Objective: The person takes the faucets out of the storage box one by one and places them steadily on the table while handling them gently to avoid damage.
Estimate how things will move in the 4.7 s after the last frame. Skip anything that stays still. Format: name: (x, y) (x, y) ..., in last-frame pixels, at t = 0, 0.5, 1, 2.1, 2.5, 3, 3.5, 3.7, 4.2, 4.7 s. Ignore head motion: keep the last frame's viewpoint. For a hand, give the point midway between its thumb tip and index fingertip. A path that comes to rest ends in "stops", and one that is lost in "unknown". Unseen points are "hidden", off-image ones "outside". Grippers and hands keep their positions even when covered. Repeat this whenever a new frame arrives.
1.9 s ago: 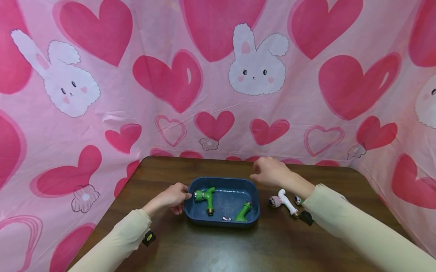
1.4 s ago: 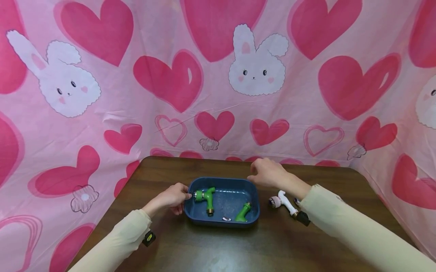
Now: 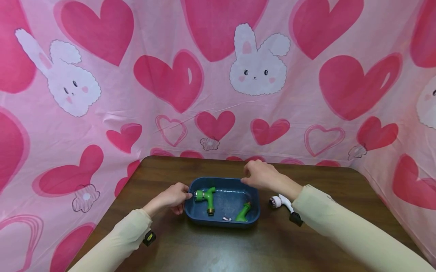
right hand: (242, 180) (239, 181) (237, 181) (229, 183) (227, 184) (224, 183) (221, 184) (220, 184) (217, 186) (214, 190)

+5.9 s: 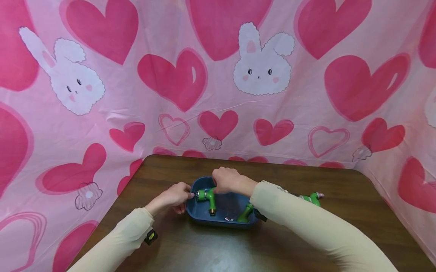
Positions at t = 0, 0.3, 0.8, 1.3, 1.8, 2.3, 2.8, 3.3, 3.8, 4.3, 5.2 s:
right hand: (214, 192) (214, 194) (211, 196) (208, 198) (209, 201) (215, 202) stops

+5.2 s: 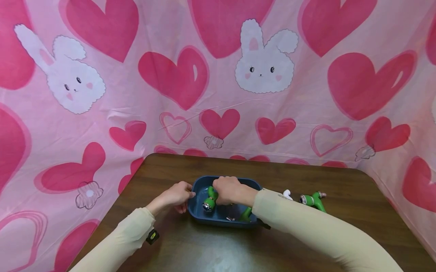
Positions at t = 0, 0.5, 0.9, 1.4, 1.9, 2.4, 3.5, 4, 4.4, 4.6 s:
green faucet: (215, 196) (216, 195) (217, 193) (217, 194) (219, 195) (220, 194) (224, 194) (227, 195) (230, 195) (232, 194)
right hand: (216, 201) (217, 200) (220, 200) (221, 202) (222, 203) (223, 202) (227, 202) (231, 203) (234, 203) (235, 203)

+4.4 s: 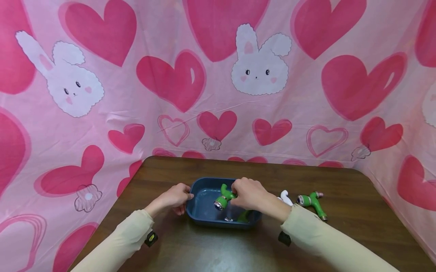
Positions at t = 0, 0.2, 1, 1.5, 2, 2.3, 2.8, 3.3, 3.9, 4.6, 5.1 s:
green faucet: (228, 196) (229, 195) (232, 196) (233, 197) (236, 197) (237, 196) (241, 198) (246, 200) (250, 203) (254, 204) (257, 205)
right hand: (231, 204) (232, 204) (236, 205) (238, 205) (240, 206) (241, 205) (245, 206) (250, 209) (255, 211) (259, 213) (262, 214)

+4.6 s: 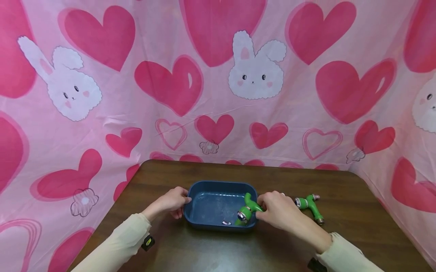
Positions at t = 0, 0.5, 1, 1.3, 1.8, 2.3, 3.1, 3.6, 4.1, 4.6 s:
green faucet: (251, 206) (254, 208) (257, 207) (259, 209) (263, 208) (266, 209) (275, 215) (280, 220) (283, 224) (286, 225)
right hand: (257, 216) (259, 216) (264, 218) (266, 218) (271, 219) (274, 219) (285, 227) (290, 232) (293, 235) (297, 236)

